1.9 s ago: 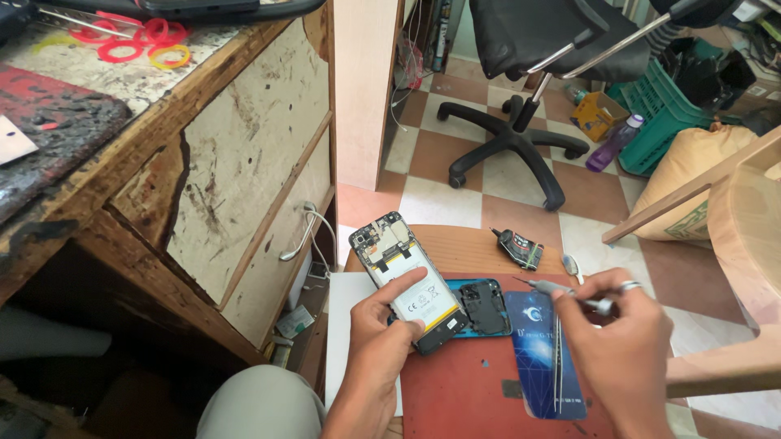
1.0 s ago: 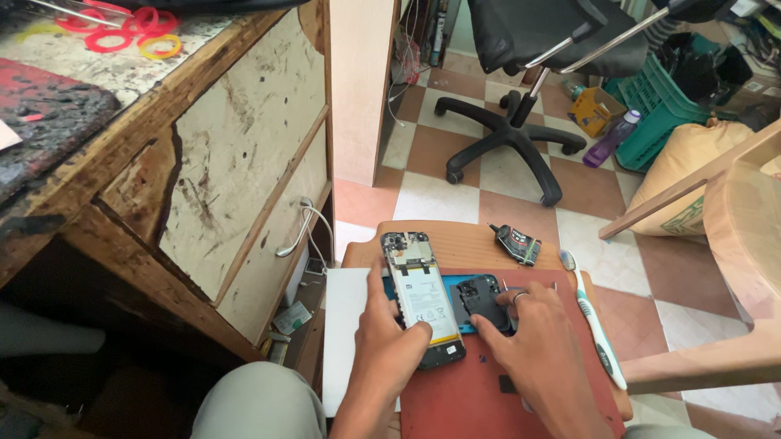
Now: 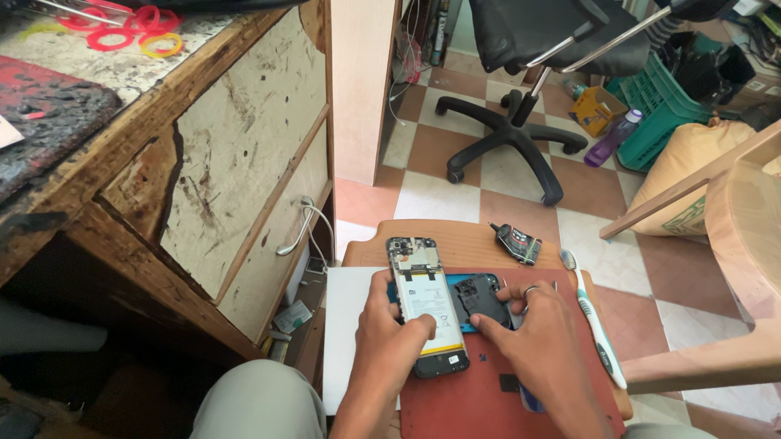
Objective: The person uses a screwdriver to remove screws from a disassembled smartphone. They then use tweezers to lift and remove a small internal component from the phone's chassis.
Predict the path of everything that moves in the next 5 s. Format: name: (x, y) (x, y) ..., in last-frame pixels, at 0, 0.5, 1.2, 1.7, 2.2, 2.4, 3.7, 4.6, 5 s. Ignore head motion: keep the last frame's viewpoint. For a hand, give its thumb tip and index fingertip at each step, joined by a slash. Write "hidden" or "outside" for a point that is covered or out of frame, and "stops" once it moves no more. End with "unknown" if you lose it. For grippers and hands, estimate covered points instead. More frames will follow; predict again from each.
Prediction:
opened smartphone chassis with battery: (427, 306) (405, 299) (430, 325) (451, 342) (453, 341) (455, 342) (468, 340) (485, 346) (490, 349)
black plastic motherboard cover: (482, 300) (494, 294) (486, 362) (486, 362) (486, 362) (486, 362) (486, 362) hidden hidden
left hand: (428, 319)/(404, 277) (404, 303)/(382, 274) (426, 297)/(406, 271) (449, 313)/(439, 301) (451, 312)/(440, 299) (453, 313)/(441, 300) (462, 297)/(459, 303) (483, 310)/(484, 309) (490, 316)/(493, 309)
right hand: (474, 318)/(507, 298) (511, 303)/(519, 296) (499, 296)/(498, 282) (496, 278)/(496, 272) (478, 291)/(481, 284) (481, 293)/(482, 286) (495, 299)/(485, 295) (506, 292)/(510, 280) (510, 293)/(509, 291)

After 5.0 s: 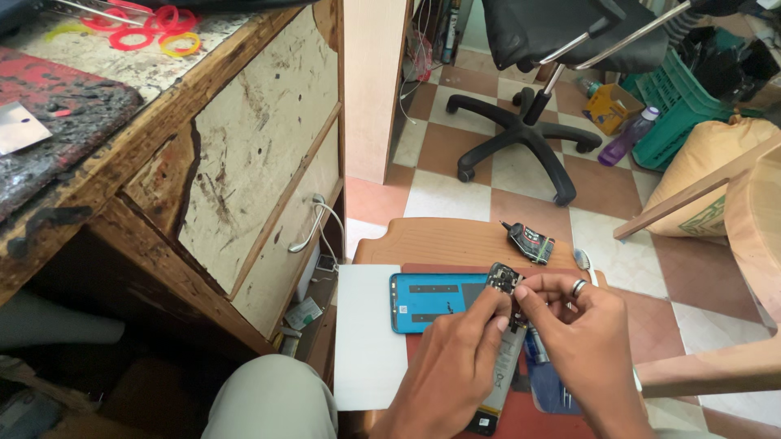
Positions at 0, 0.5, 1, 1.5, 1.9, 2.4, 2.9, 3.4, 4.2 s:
left hand: (503, 315)/(505, 309) (495, 308)/(495, 305) (493, 307)/(493, 304) (491, 305)/(488, 306) (498, 310)/(498, 307) (489, 301)/(484, 306) (480, 297)/(478, 300) (495, 308)/(491, 290) (502, 325)/(493, 307)
right hand: (522, 293)/(521, 291) (516, 288)/(534, 273) (510, 294)/(516, 280) (508, 295)/(511, 280) (516, 290)/(519, 280) (536, 290)/(526, 271) (494, 308)/(498, 296) (532, 284)/(528, 279) (538, 294)/(532, 274)

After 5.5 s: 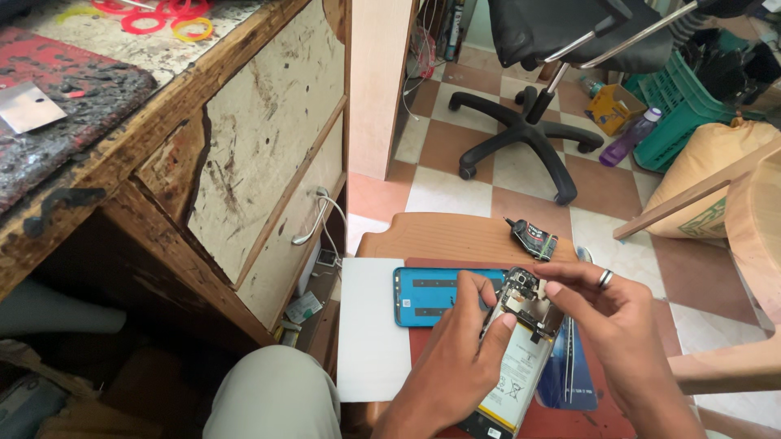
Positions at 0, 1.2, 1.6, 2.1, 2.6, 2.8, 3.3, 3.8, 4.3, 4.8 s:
opened smartphone chassis with battery: (511, 354) (512, 354) (513, 355) (512, 354) (512, 356) (512, 357) (509, 354) (520, 339) (510, 314) (446, 281)
left hand: (510, 315)/(489, 301) (510, 317)/(491, 301) (512, 317)/(493, 302) (509, 317)/(489, 298) (512, 323)/(491, 302) (511, 326)/(491, 302) (509, 320)/(486, 303) (518, 319)/(492, 294) (521, 346)/(528, 302) (483, 313)/(503, 281)
right hand: (551, 291)/(538, 270) (550, 299)/(540, 277) (552, 301)/(542, 281) (549, 296)/(542, 273) (552, 292)/(539, 283) (550, 292)/(537, 284) (549, 294)/(538, 281) (566, 285)/(557, 280) (567, 294)/(556, 254) (553, 304)/(516, 279)

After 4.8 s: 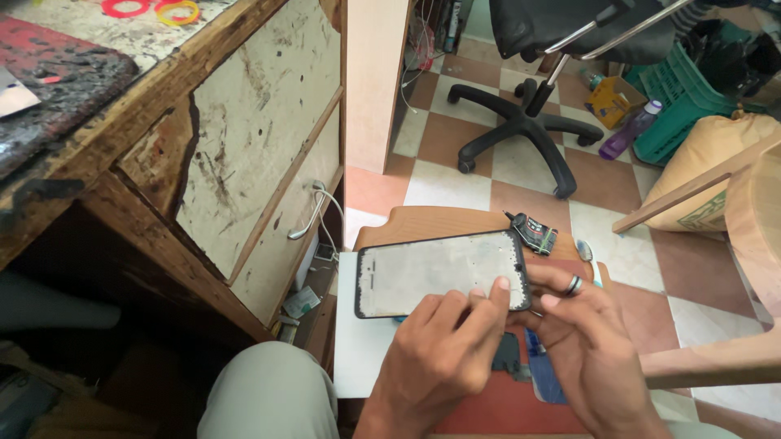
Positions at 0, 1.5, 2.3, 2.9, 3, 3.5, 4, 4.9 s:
opened smartphone chassis with battery: (442, 276) (498, 359) (510, 364) (506, 361) (506, 362) (502, 361) (485, 361) (487, 359)
long metal tweezers: (568, 357) (568, 357) (568, 357) (568, 357) (568, 357) (568, 357) (577, 330) (580, 282)
left hand: (480, 309)/(500, 276) (507, 306)/(496, 297) (524, 318)/(510, 294) (518, 310)/(505, 291) (517, 313)/(505, 290) (503, 306)/(497, 284) (476, 301)/(469, 281) (476, 302)/(466, 281)
right hand: (552, 299)/(513, 274) (523, 299)/(512, 292) (538, 300)/(537, 306) (531, 301)/(529, 298) (533, 301)/(529, 298) (571, 290)/(542, 291) (576, 303)/(588, 308) (528, 280)/(575, 265)

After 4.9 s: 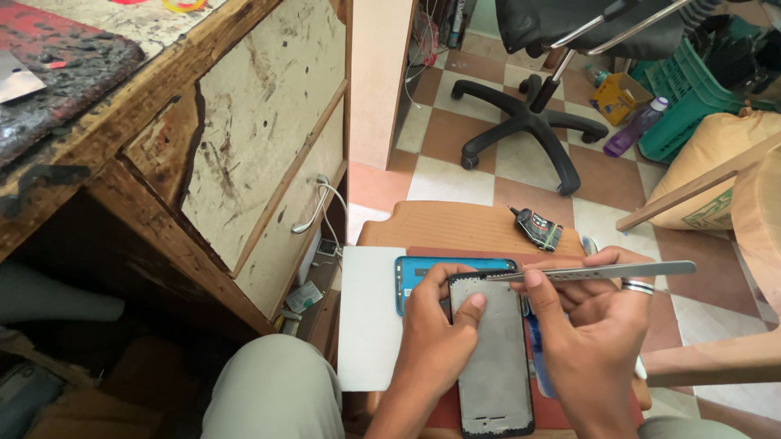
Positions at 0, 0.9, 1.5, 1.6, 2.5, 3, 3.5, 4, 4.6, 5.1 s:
opened smartphone chassis with battery: (491, 354) (489, 353) (486, 356) (484, 357) (482, 354) (450, 358) (456, 359) (480, 357) (478, 357) (474, 355)
long metal tweezers: (592, 272) (587, 271) (587, 285) (583, 287) (631, 266) (577, 268) (567, 269) (571, 264) (585, 269) (526, 315)
left hand: (480, 297)/(470, 275) (478, 295)/(470, 275) (481, 299)/(474, 280) (480, 303)/(473, 282) (475, 291)/(472, 271) (396, 251)/(480, 300) (398, 244)/(509, 300) (449, 254)/(531, 284) (455, 249)/(521, 302) (458, 255)/(508, 294)
right hand: (533, 274)/(581, 260) (529, 273)/(576, 260) (525, 281)/(573, 270) (522, 287)/(566, 275) (598, 256)/(600, 255) (566, 267)/(545, 261) (562, 271)/(536, 264) (583, 261)/(562, 260) (570, 279)/(548, 263) (498, 310)/(494, 274)

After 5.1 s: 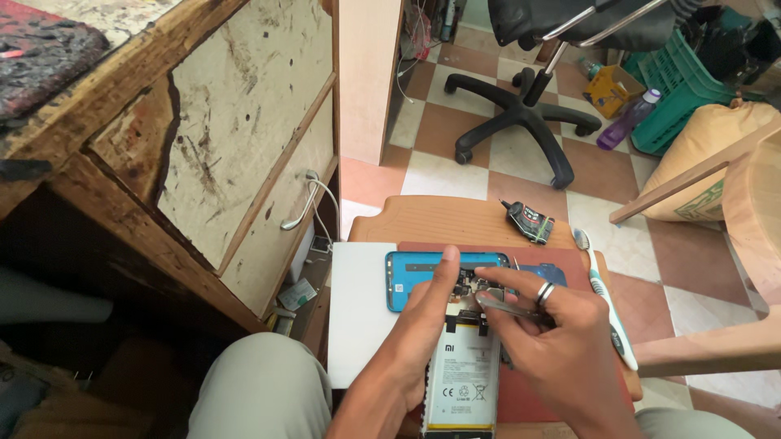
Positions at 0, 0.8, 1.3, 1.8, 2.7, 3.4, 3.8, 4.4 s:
opened smartphone chassis with battery: (465, 352) (475, 366) stops
long metal tweezers: (517, 311) (597, 269) (639, 257) (626, 292) (623, 292) (611, 316) stops
left hand: (448, 251)/(499, 290) (477, 291)/(523, 309) (472, 292)/(525, 308) (474, 299)/(525, 306) (475, 298)/(523, 310) (477, 293)/(521, 311) stops
right hand: (489, 306)/(485, 270) (611, 267)/(554, 254) (684, 253)/(647, 259) (630, 276)/(613, 282) (618, 278)/(610, 276) (588, 301)/(592, 288) stops

